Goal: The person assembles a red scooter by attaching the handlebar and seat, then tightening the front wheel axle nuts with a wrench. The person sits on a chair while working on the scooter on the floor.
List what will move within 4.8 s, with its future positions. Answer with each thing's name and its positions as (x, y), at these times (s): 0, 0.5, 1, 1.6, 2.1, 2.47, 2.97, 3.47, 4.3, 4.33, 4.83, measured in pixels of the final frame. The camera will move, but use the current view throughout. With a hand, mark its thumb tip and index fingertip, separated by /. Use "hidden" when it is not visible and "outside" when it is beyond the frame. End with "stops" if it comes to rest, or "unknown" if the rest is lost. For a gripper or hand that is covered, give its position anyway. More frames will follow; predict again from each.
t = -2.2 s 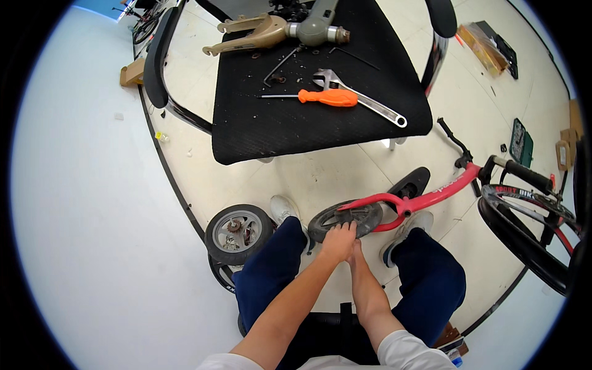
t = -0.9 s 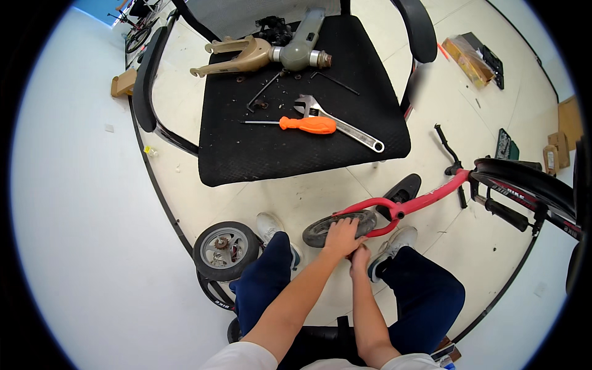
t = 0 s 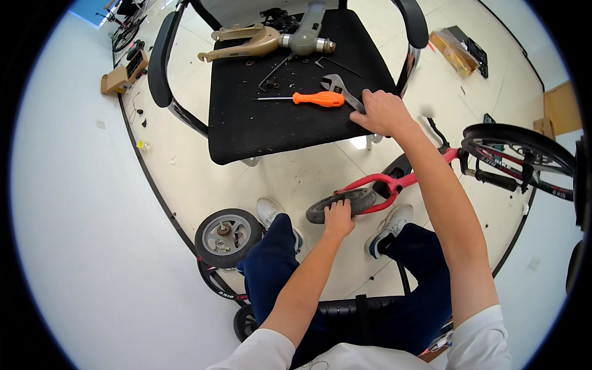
silver adjustable wrench: (352, 100) (402, 211) (340, 218) (348, 214) (353, 212) (355, 214) (343, 220) (348, 212) (355, 209) (356, 209) (346, 221)
red scooter (balance bike) with wheels: (407, 180) (411, 169) stops
left hand: (352, 219)/(347, 202) (348, 209)/(346, 190) (346, 205)/(344, 190) stops
right hand: (359, 115)/(372, 107) (399, 225)/(397, 222) (338, 226)/(335, 231) (350, 221)/(351, 224) (359, 214)/(364, 214) (358, 221)/(359, 223) (342, 232)/(341, 234) (343, 226)/(342, 233) (363, 212)/(365, 213) (364, 212)/(366, 212) (348, 228)/(344, 232)

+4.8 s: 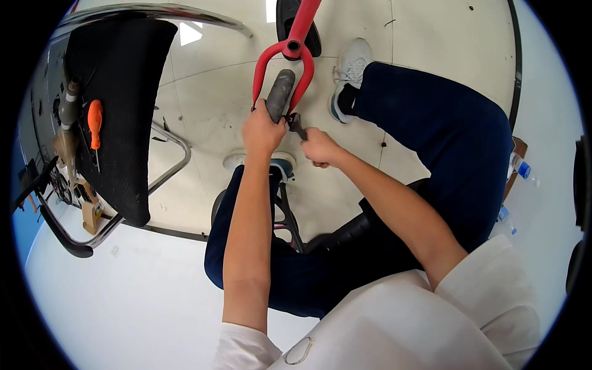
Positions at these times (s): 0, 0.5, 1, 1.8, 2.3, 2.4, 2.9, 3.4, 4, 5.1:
silver adjustable wrench: (301, 132) (314, 146) (315, 154) (317, 155) (316, 157) (319, 152) (309, 130) (295, 120) (288, 116) (308, 143)
red scooter (balance bike) with wheels: (303, 20) (303, 8) (303, 8) (303, 8) (303, 8) (303, 8) (300, 21) (298, 28) (297, 32) (291, 32)
left hand: (281, 120)/(265, 109) (293, 131)/(305, 135) (296, 146)/(301, 141) (298, 145)/(299, 136) (298, 144)/(302, 135) (297, 141)/(300, 134) (266, 122)/(252, 119) (266, 123)/(255, 118) (269, 120)/(255, 117) (296, 131)/(300, 133)
right hand: (302, 143)/(304, 149) (329, 175)/(318, 149) (330, 185)/(318, 157) (330, 185)/(318, 157) (329, 185)/(317, 158) (331, 180)/(321, 155) (313, 141)/(315, 147) (302, 130)/(304, 138) (293, 127)/(296, 133) (313, 160)/(310, 148)

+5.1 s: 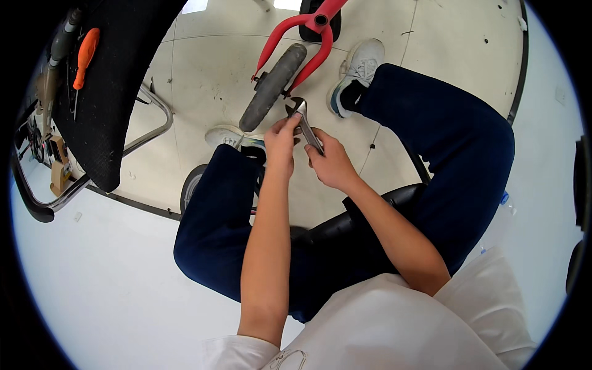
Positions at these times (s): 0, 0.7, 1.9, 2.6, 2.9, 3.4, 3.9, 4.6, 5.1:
silver adjustable wrench: (307, 129) (307, 129) (312, 109) (299, 103) (300, 109) (294, 108) (297, 101) (305, 89) (309, 117)
red scooter (balance bike) with wheels: (329, 8) (329, 8) (315, 21) (319, 21) (320, 20) (321, 20) (322, 20) (330, 7) (332, 6)
left hand: (297, 114)/(299, 119) (296, 111)/(301, 116) (235, 123)/(241, 130) (270, 84)/(258, 91) (271, 84)/(259, 90) unknown
right hand: (310, 148)/(308, 136) (310, 147)/(307, 136) (313, 123)/(313, 124) (305, 112)/(307, 117) (302, 124)/(307, 127) (291, 129)/(299, 127) (302, 114)/(302, 116) (315, 89)/(320, 87) (307, 130)/(306, 132)

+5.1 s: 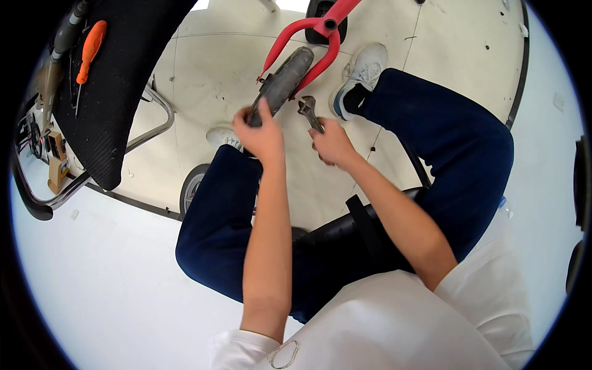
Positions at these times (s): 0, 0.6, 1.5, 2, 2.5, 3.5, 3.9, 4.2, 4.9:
silver adjustable wrench: (314, 119) (314, 130) (319, 129) (319, 120) (299, 106) stops
red scooter (balance bike) with wheels: (340, 10) (340, 10) (340, 10) (334, 21) (329, 27) (327, 24) (330, 18) stops
left hand: (263, 100)/(252, 108) (301, 112)/(305, 113) (305, 112)/(311, 114) (261, 111)/(254, 123) (275, 92)/(258, 101) (278, 87)/(260, 98) (290, 110)/(292, 115) (292, 100)/(300, 104) (294, 99)/(299, 100)
right hand: (311, 132)/(310, 134) (316, 148)/(313, 129) (321, 146)/(316, 130) (319, 132)/(320, 134) (300, 120)/(305, 128) (295, 122)/(299, 132) (297, 123)/(303, 128) (301, 117)/(302, 120) (304, 118)/(305, 118)

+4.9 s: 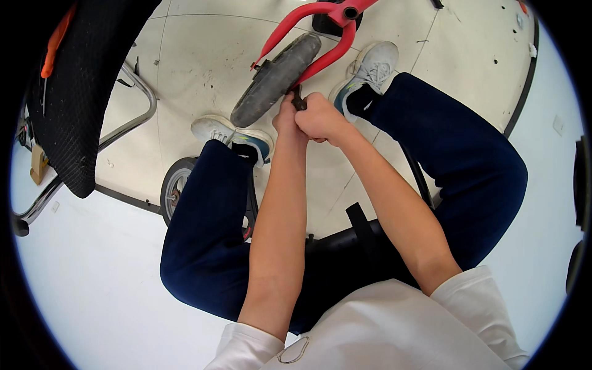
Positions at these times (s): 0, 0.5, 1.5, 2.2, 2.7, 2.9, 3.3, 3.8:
silver adjustable wrench: (299, 102) (300, 102) (287, 102) (294, 105) (290, 94) (291, 94) (292, 87) (300, 100)
red scooter (balance bike) with wheels: (356, 7) (356, 7) (351, 6) (351, 3) (351, 3) outside outside outside
left hand: (291, 92)/(296, 94) (291, 93)/(297, 99) (266, 82)/(249, 81) (280, 106)/(286, 111) (282, 88)/(288, 92) (267, 89)/(274, 88) (275, 83)/(276, 78) (287, 92)/(293, 93)
right hand: (304, 117)/(304, 117) (303, 118)/(306, 115) (270, 133)/(292, 109) (291, 122)/(288, 124) (293, 108)/(291, 112) (293, 104)/(296, 108) (298, 92)/(303, 94) (306, 109)/(305, 110)

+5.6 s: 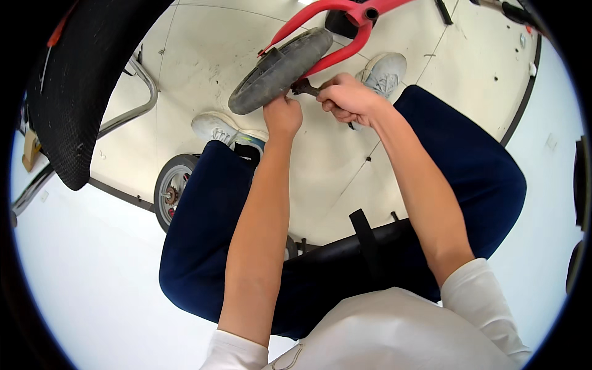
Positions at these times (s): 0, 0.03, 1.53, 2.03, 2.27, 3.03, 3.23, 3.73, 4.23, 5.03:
silver adjustable wrench: (314, 91) (312, 91) (395, 127) (449, 121) (476, 122) (488, 72) (472, 75) (470, 75) (474, 52) (483, 58)
red scooter (balance bike) with wheels: (382, 6) (380, 8) (510, 16) hidden hidden outside outside outside outside outside
left hand: (287, 99)/(288, 83) (286, 100)/(287, 83) (369, 93)/(360, 86) (447, 36)/(431, 26) (427, 2)/outside (412, 50)/(410, 41) (408, 52)/(409, 45) (411, 50)/(410, 43) (409, 49)/(409, 44) (409, 44)/(411, 43)
right hand: (317, 99)/(321, 103) (316, 99)/(320, 102) (394, 147)/(384, 147) (442, 142)/(434, 142) (471, 143)/(462, 143) (494, 95)/(493, 86) (479, 92)/(479, 82) (474, 94)/(476, 76) (489, 65)/(480, 48) (480, 66)/(480, 53)

